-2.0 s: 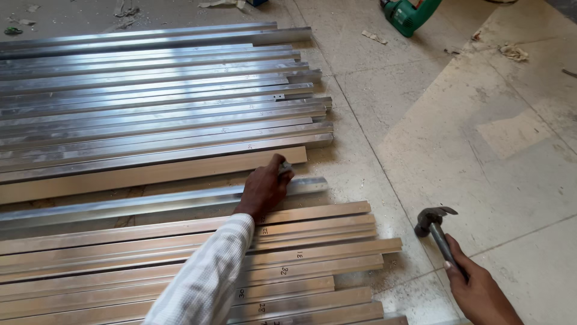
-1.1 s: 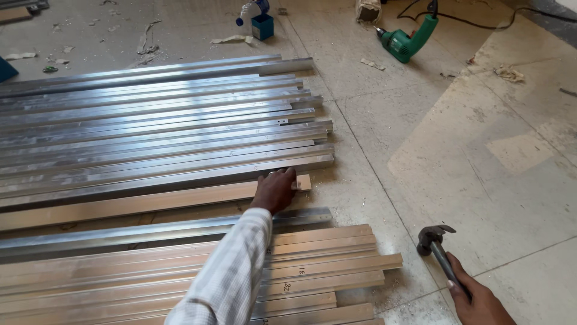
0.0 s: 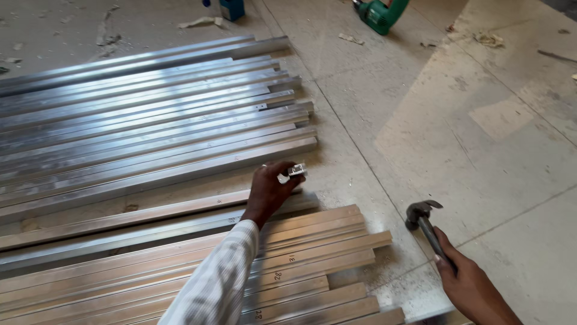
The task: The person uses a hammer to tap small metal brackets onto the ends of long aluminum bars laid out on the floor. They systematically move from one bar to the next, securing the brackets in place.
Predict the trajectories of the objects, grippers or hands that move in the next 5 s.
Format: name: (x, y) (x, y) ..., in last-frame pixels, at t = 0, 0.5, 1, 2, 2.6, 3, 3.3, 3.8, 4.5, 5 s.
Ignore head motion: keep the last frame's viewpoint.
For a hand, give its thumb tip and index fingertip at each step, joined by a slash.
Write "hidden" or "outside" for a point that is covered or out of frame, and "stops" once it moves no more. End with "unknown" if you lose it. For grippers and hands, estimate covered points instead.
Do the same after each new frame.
claw hammer: (426, 227) (430, 230) (427, 229) (333, 163) (319, 173) (374, 194) (413, 216) (411, 223) (431, 219) (421, 222)
small metal bracket: (297, 170) (296, 184) (295, 182) (292, 184) (292, 185) (289, 187) (292, 181) (296, 167) (284, 151) (260, 171)
long aluminum bar: (149, 215) (163, 213) (155, 212) (130, 212) (129, 217) (124, 221) (132, 221) (179, 181) stops
left hand: (302, 179)/(297, 167) (302, 189)/(296, 182) (301, 187)/(294, 187) (296, 190)/(292, 184) (297, 190)/(293, 184) (297, 191)/(293, 181) (296, 183)/(293, 181) (303, 171)/(295, 163) (286, 157)/(282, 153) (261, 180)/(257, 182)
right hand: (438, 261)/(439, 232) (436, 259)/(440, 233) (434, 258)/(437, 234) (340, 204)/(340, 167) (327, 205)/(324, 168) (382, 224)/(385, 195) (428, 244)/(425, 221) (428, 253)/(418, 221) (429, 229)/(421, 210) (420, 230)/(412, 214)

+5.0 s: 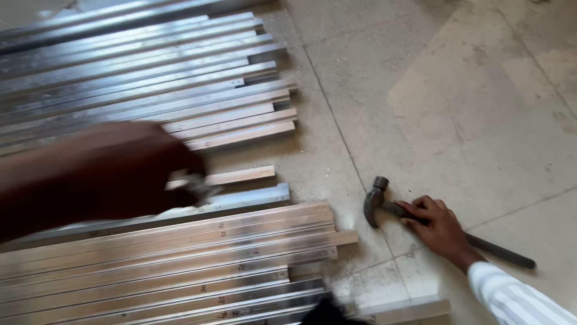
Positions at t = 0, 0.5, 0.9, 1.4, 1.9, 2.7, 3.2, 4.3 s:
claw hammer: (406, 214) (400, 221) (407, 219) (334, 171) (313, 147) (306, 140) (302, 137) (299, 132)
small metal bracket: (198, 188) (272, 135) (282, 128) (286, 134) stops
long aluminum bar: (230, 138) (230, 138) (141, 140) (131, 155) (121, 159) (120, 158) (129, 154) (144, 147)
left hand: (196, 202)/(195, 200) (277, 140)/(274, 132) (283, 137)/(280, 128) (287, 141)/(285, 132) (287, 142)/(284, 135) (288, 140)/(286, 134) (286, 142)/(286, 131) (288, 140)/(289, 129)
right hand: (403, 223)/(399, 203) (398, 229)/(398, 212) (405, 227)/(403, 212) (336, 190)/(333, 189) (313, 165)/(316, 164) (306, 155)/(312, 151) (302, 155)/(308, 149) (301, 148)/(305, 145)

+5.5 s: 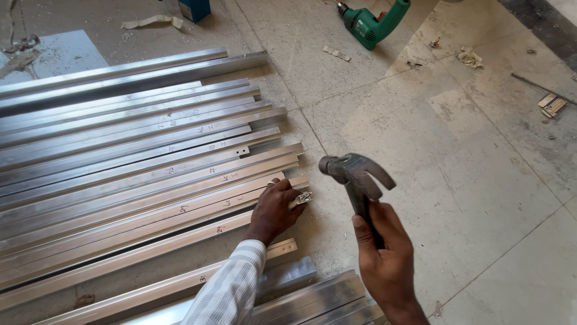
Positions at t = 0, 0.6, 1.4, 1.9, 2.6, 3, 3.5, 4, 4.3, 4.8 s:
claw hammer: (361, 199) (342, 209) (357, 204) (357, 213) (375, 231) (375, 231) (375, 231) (375, 231) (375, 231) (368, 216)
small metal bracket: (302, 199) (301, 198) (299, 200) (299, 199) (307, 212) (311, 227) (290, 174) (296, 187) stops
long aluminum bar: (153, 251) (151, 251) (140, 257) (134, 254) (136, 263) (157, 271) (171, 274) stops
long aluminum bar: (153, 233) (153, 233) (153, 233) (153, 233) (153, 233) (153, 233) (126, 246) (157, 231) (158, 230) (152, 234)
left hand: (306, 205)/(302, 195) (305, 206)/(301, 196) (301, 208)/(298, 200) (300, 207)/(300, 198) (305, 217)/(303, 205) (313, 229)/(310, 217) (296, 181)/(290, 169) (298, 194)/(295, 182) (299, 193)/(296, 184) (302, 194)/(299, 185)
right hand: (356, 219)/(355, 203) (344, 230)/(344, 209) (350, 232)/(357, 196) (357, 235)/(364, 209) (304, 215)/(300, 195) (312, 231)/(307, 214) (312, 214)/(311, 193) (308, 195)/(306, 179) (328, 208)/(332, 188) (368, 240)/(370, 226)

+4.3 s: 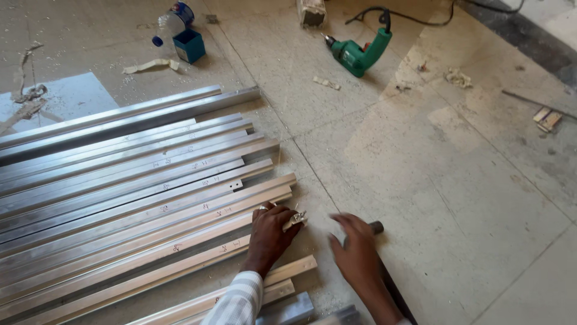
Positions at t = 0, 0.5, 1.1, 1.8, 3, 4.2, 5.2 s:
claw hammer: (383, 266) (372, 245) (347, 226) (321, 229) (369, 253) stops
small metal bracket: (297, 218) (299, 218) (299, 220) (295, 218) (317, 247) (274, 210) (276, 219)
long aluminum bar: (158, 274) (154, 276) (139, 283) (141, 280) (126, 321) (131, 303) (131, 303)
long aluminum bar: (144, 257) (144, 257) (144, 257) (144, 257) (144, 257) (115, 281) (117, 284)
left hand: (301, 225)/(297, 215) (304, 226)/(300, 217) (303, 227)/(300, 220) (301, 226)/(298, 219) (313, 247)/(311, 243) (276, 216)/(275, 203) (275, 229)/(274, 212)
right hand: (331, 239)/(334, 217) (375, 270)/(377, 255) (354, 259)/(355, 234) (332, 250)/(331, 231) (370, 272)/(380, 248) stops

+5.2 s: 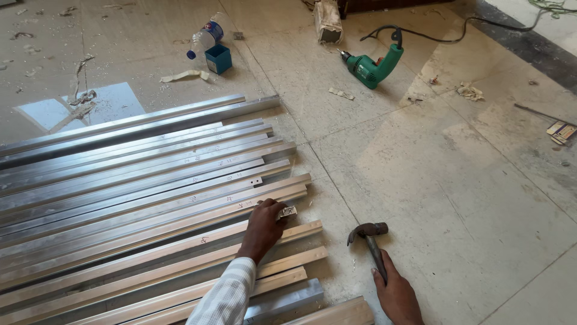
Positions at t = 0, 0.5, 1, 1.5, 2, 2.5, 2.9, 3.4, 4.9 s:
claw hammer: (374, 250) (375, 251) (375, 250) (328, 222) (318, 222) (325, 208) (312, 217) (378, 240) (387, 251)
small metal bracket: (288, 212) (288, 211) (289, 214) (288, 214) (288, 215) (287, 216) (286, 218) (292, 217) (293, 190)
long aluminum bar: (149, 256) (153, 257) (149, 258) (132, 263) (129, 263) (127, 265) (122, 268) (129, 263) (168, 282)
left hand: (286, 220)/(286, 206) (290, 219)/(288, 208) (293, 217)/(289, 210) (289, 219)/(288, 212) (289, 220)/(287, 212) (289, 219)/(288, 212) (289, 221)/(287, 214) (290, 225)/(289, 217) (296, 194)/(291, 188)
right hand: (375, 271)/(384, 250) (375, 273)/(385, 252) (375, 266)/(383, 250) (328, 247)/(325, 235) (323, 243)/(319, 234) (333, 234)/(329, 230) (319, 235)/(321, 232) (380, 260)/(386, 257) (385, 270)/(390, 270)

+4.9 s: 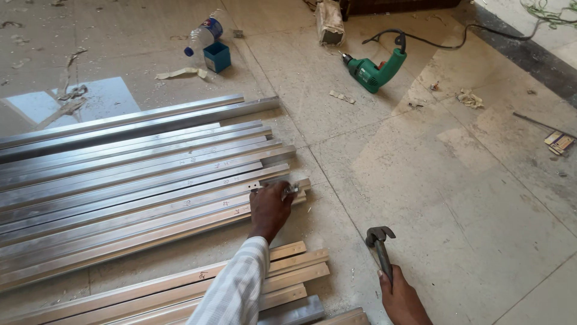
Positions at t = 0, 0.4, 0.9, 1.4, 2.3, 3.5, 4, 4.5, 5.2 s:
claw hammer: (382, 254) (384, 255) (384, 256) (381, 252) (334, 209) (358, 215) (375, 239) (376, 243) (379, 246)
small metal bracket: (291, 190) (301, 201) (298, 201) (299, 200) (301, 201) (300, 204) (307, 211) (299, 179) (303, 180)
long aluminum bar: (153, 242) (155, 245) (160, 245) (157, 246) (160, 244) (144, 249) (150, 254) (171, 244) (171, 244)
long aluminum bar: (158, 227) (158, 227) (158, 227) (158, 227) (158, 227) (158, 227) (158, 227) (173, 206) (187, 200)
left hand: (294, 194)/(289, 188) (299, 209)/(297, 199) (301, 209)/(298, 197) (302, 207)/(299, 197) (303, 207)/(301, 197) (306, 210)/(299, 193) (309, 212)/(307, 210) (307, 182)/(303, 175) (309, 184)/(304, 177)
right hand: (381, 273)/(385, 272) (381, 272)/(386, 277) (380, 274)/(385, 277) (380, 271)/(381, 275) (336, 226)/(335, 225) (357, 238)/(358, 235) (376, 257)/(381, 256) (376, 262)/(380, 261) (377, 262)/(379, 265)

